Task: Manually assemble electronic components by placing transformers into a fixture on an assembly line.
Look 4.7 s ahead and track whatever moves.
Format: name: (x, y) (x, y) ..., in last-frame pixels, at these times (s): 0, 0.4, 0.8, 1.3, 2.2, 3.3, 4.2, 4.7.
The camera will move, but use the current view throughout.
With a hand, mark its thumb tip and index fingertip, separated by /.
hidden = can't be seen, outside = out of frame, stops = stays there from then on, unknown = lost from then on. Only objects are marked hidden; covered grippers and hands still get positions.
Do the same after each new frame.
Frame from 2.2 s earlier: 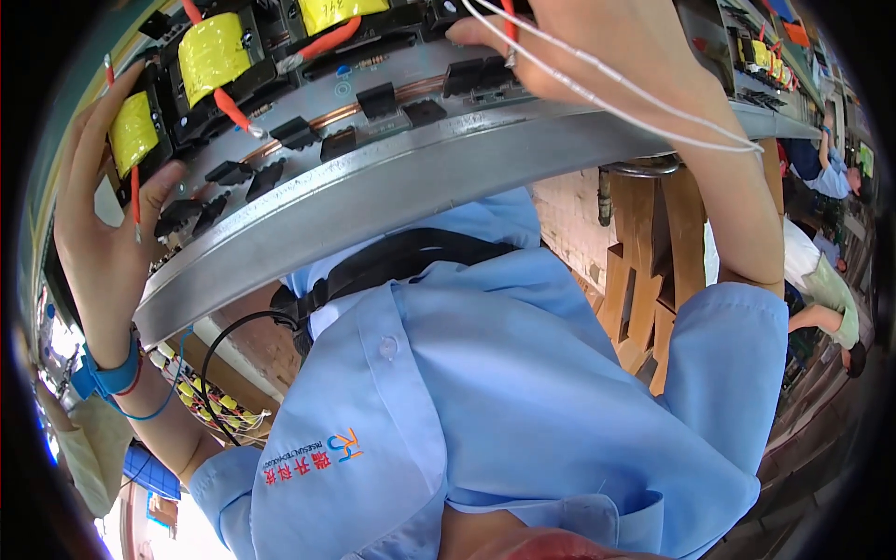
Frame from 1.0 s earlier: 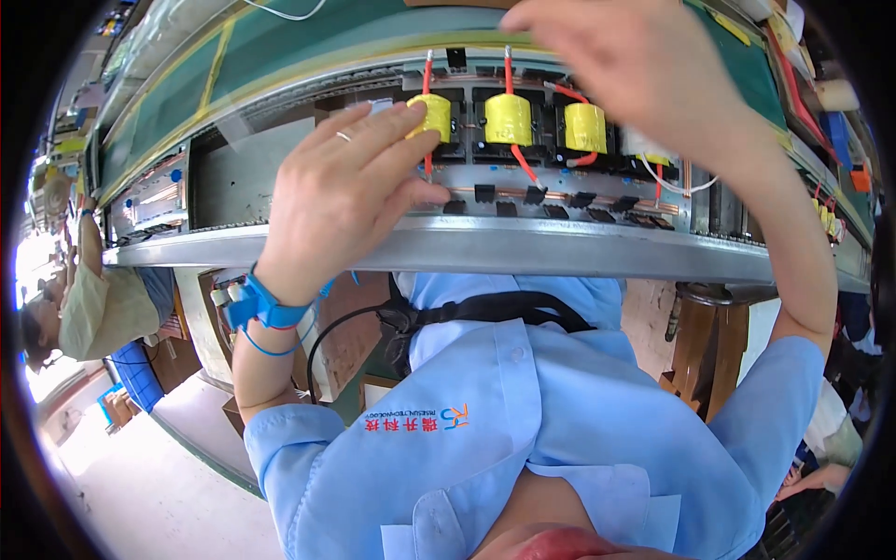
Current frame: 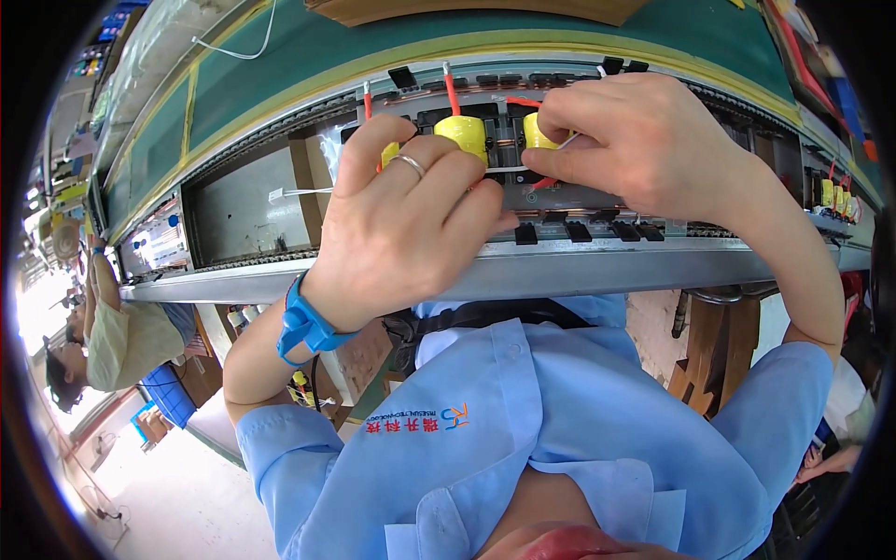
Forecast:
circuit board with four transformers: (515, 175) (515, 175) (515, 175) (515, 175) (515, 175) (505, 125) (743, 187) (766, 201)
white transformer with long white wires: hidden hidden hidden (626, 134) (644, 141) (580, 106) (806, 191) (824, 198)
left hand: (478, 216)/(485, 188) (489, 160)/(489, 104) (529, 172)/(526, 92) (599, 228)/(634, 213) (596, 130)/(598, 94) (347, 145)/(333, 113) (633, 121)/(609, 98) (691, 127)/(640, 95)
right hand: (569, 167)/(574, 153) (604, 173)/(590, 157) (620, 173)/(593, 159) (655, 151)/(635, 142) (614, 163)/(639, 137) unknown

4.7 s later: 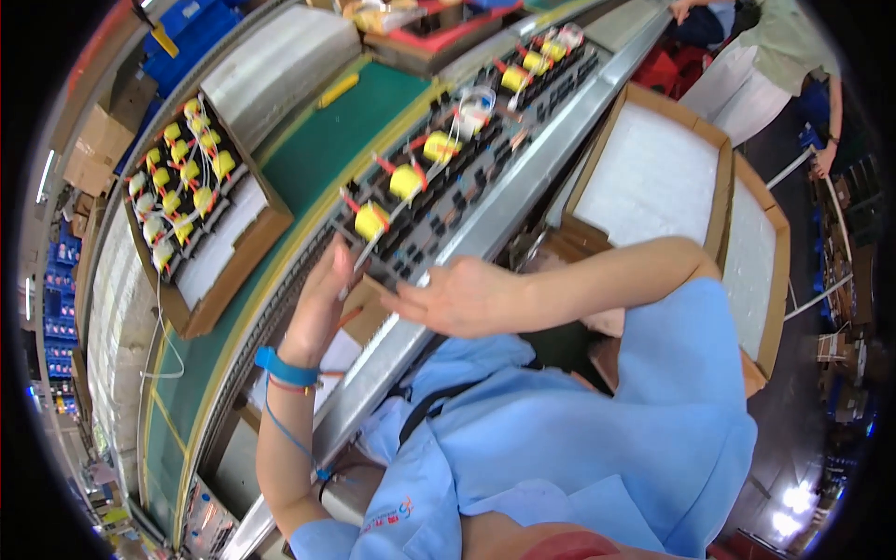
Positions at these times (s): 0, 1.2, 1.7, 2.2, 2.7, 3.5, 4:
circuit board with four transformers: (437, 189) (551, 65) (574, 43) stops
grey circuit board with copper strips: (207, 525) (207, 525) (207, 525) (207, 525) (223, 517) (243, 454) (294, 361)
left hand: (332, 246)/(345, 235) (378, 303)/(379, 258) (400, 298)/(403, 265) (363, 361)/(344, 320) (212, 523)/(198, 509) (244, 480)/(214, 474) (339, 415)/(273, 368)
right hand: (434, 310)/(392, 297) (569, 118)/(550, 100) (591, 99)/(572, 79) (599, 89)/(578, 75) (547, 49)/(524, 47) (208, 199)/(200, 195) (179, 138)/(185, 133)

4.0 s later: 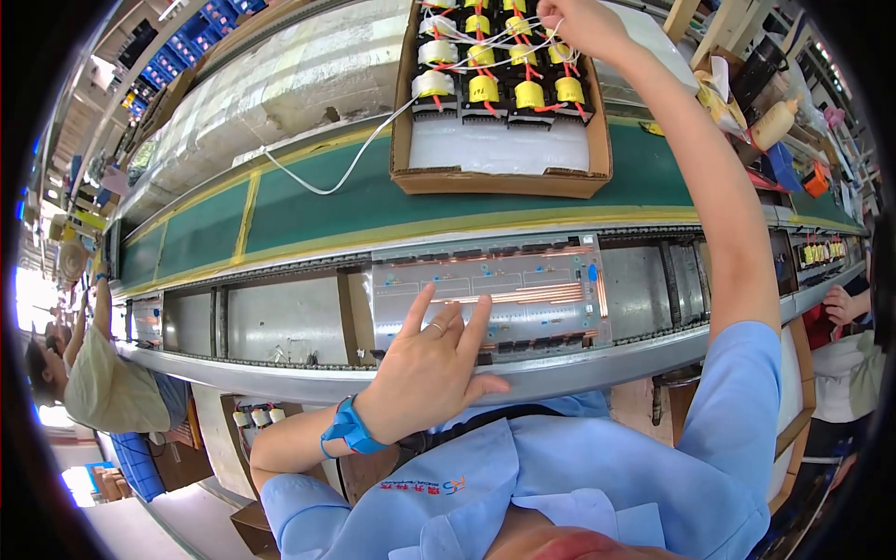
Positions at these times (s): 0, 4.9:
grey circuit board with copper strips: (487, 298) (512, 307)
yellow transformer marked 363: (484, 91) (470, 296)
yellow transformer with red leads: (529, 95) (707, 159)
left hand: (501, 383)/(478, 292) (453, 323)/(484, 260)
right hand: (543, 16)/(547, 19) (730, 155)/(695, 149)

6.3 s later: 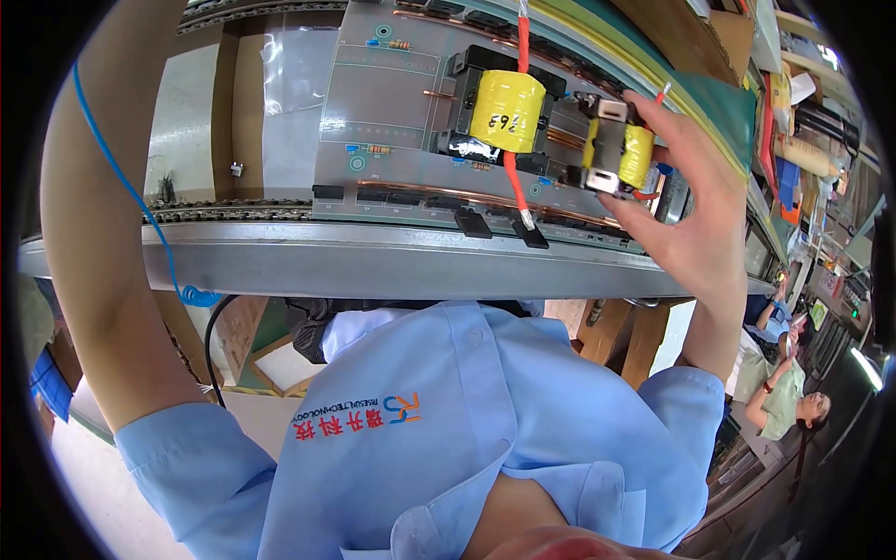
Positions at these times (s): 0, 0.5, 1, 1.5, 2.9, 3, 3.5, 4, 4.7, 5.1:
yellow transformer marked 363: (505, 112) (505, 112) (494, 109) (498, 114) (524, 121) (528, 118) (545, 124) stops
yellow transformer with red leads: (616, 148) (600, 139) (595, 140) (598, 148) (620, 157) stops
white transformer with long white wires: hidden hidden hidden hidden hidden hidden outside (784, 92) (781, 112) (840, 260)
right hand: (620, 193)/(631, 94) (600, 177)/(600, 89) (590, 176)/(593, 92) (582, 172)/(599, 97) unknown

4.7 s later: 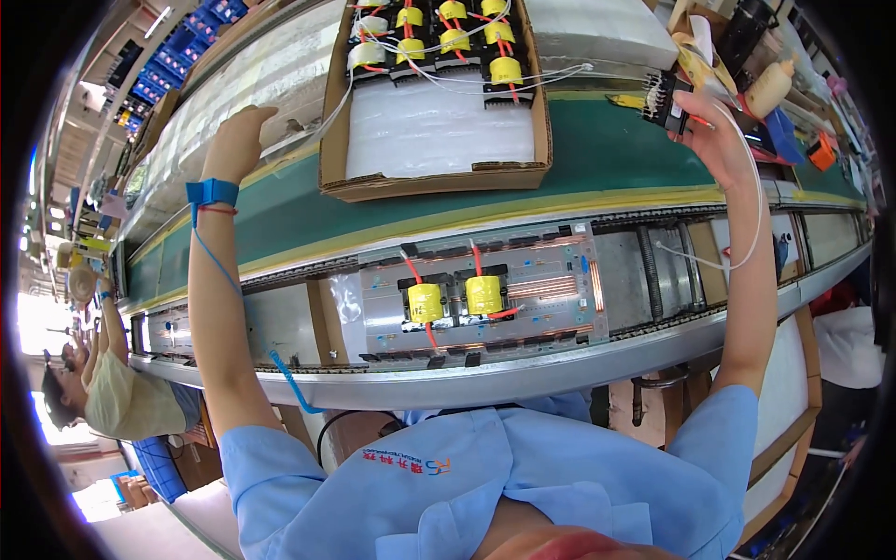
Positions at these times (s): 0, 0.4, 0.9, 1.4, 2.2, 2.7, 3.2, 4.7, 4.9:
yellow transformer with red leads: (505, 71) (505, 71) (515, 77) (471, 122) (346, 301) (357, 299) (367, 313) (354, 265) (353, 249)
white transformer with long white wires: (668, 102) (823, 153) (725, 430) (682, 397) (668, 312) (666, 299) (630, 326) (557, 436) (567, 446)
left hand: (249, 133)/(273, 111) (446, 128)/(463, 99) (508, 103)/(516, 55) (453, 98)/(480, 88) (365, 336)/(340, 267) (373, 335)/(358, 269) (365, 343)/(372, 282) (374, 297)/(373, 220) (368, 284)/(369, 210)
right hand: (690, 98)/(675, 89) (854, 165)/(829, 132) (735, 488)/(714, 352) (710, 431)/(665, 334) (672, 271)/(615, 274) (667, 276)/(620, 261) (672, 301)/(611, 262) (569, 450)/(562, 413) (563, 476)/(556, 429)

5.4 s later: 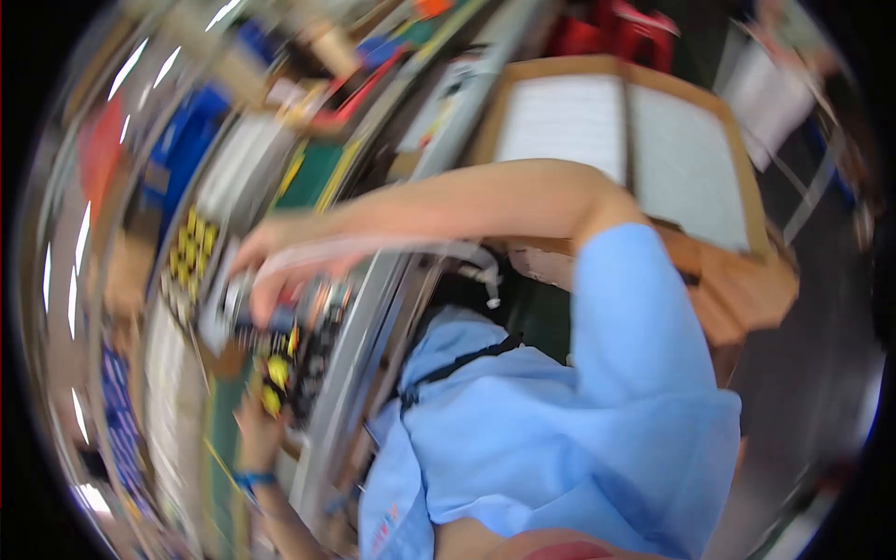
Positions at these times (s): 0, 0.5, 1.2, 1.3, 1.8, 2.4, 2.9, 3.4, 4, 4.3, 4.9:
white transformer with long white wires: (252, 308) (306, 269) (311, 276) (313, 277) (316, 283) (314, 296) (309, 302) (308, 299) (300, 303) stops
left hand: (282, 405)/(261, 371) (298, 415)/(269, 381) (295, 423)/(267, 381) (294, 423)/(267, 382) (294, 430)/(272, 386) (290, 427)/(269, 384) (294, 424)/(270, 385) (295, 420)/(268, 384) (290, 425)/(271, 400) (292, 402)/(274, 374) (312, 385)/(289, 360)
right hand: (266, 313)/(239, 293) (310, 268)/(300, 249) (336, 275)/(301, 263) (340, 274)/(302, 263) (342, 271)/(304, 272) (337, 287)/(298, 292) (327, 299)/(298, 292) (324, 300)/(298, 289) (391, 325)/(381, 329) (377, 326)/(373, 324) (209, 197)/(210, 207)

